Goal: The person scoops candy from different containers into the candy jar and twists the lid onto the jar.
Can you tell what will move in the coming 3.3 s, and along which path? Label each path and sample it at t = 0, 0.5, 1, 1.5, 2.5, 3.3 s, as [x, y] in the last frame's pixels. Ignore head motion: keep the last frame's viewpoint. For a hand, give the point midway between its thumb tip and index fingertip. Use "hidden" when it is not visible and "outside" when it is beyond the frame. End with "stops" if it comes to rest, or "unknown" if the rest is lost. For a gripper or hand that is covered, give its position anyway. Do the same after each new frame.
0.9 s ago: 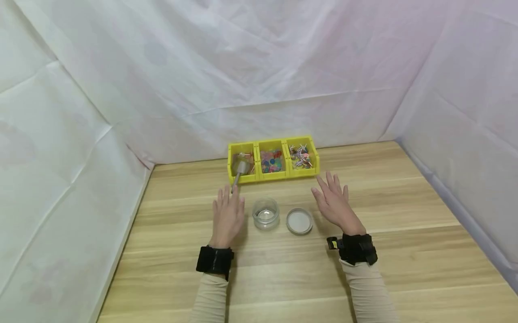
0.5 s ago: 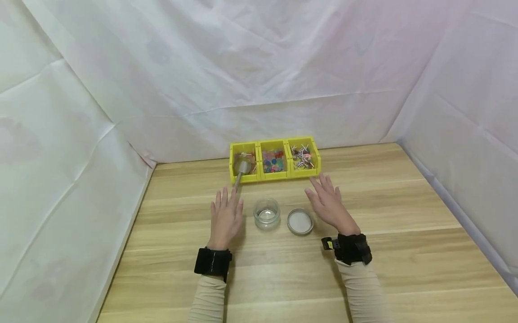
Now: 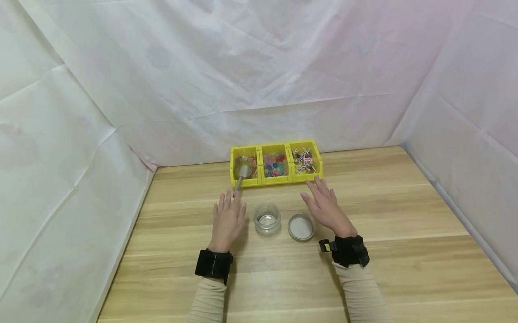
left hand: [240, 199] [238, 200] [237, 199] [231, 201] [228, 201] unknown
right hand: [305, 187] [299, 189] [293, 189] [283, 189] [263, 188] [252, 185]

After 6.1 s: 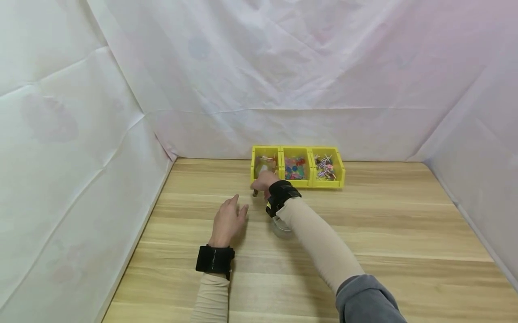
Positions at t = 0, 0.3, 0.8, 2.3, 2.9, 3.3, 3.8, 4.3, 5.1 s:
right hand: [255, 188] [254, 188] [254, 188] [263, 181] [267, 175] [266, 179] [263, 182] [268, 182] [272, 179]

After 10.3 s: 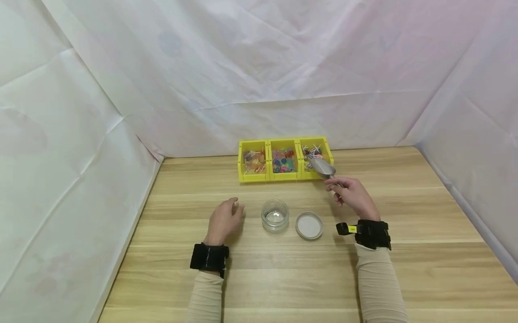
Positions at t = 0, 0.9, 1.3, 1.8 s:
left hand: [240, 203] [255, 188] [260, 180] [264, 177]

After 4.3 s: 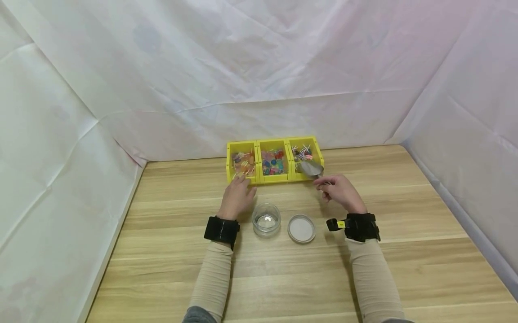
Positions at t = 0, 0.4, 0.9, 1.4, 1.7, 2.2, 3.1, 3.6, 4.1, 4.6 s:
metal scoop: [312, 170] [313, 168] [309, 166] [307, 166] [306, 165] [305, 164] stops
right hand: [318, 185] [317, 183] [315, 177] [311, 175] [311, 175] [309, 174] [305, 173] stops

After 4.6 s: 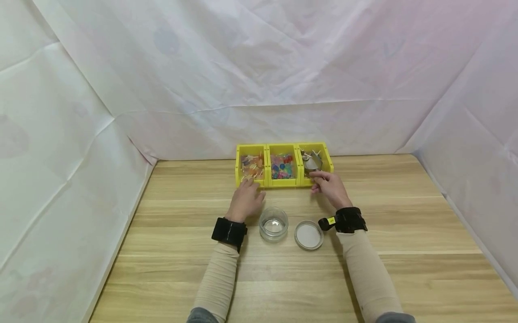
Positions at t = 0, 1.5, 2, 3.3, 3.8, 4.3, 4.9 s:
metal scoop: [313, 166] [317, 169] [321, 171] [322, 174] stops
right hand: [313, 176] [321, 184] [325, 190] [325, 193] stops

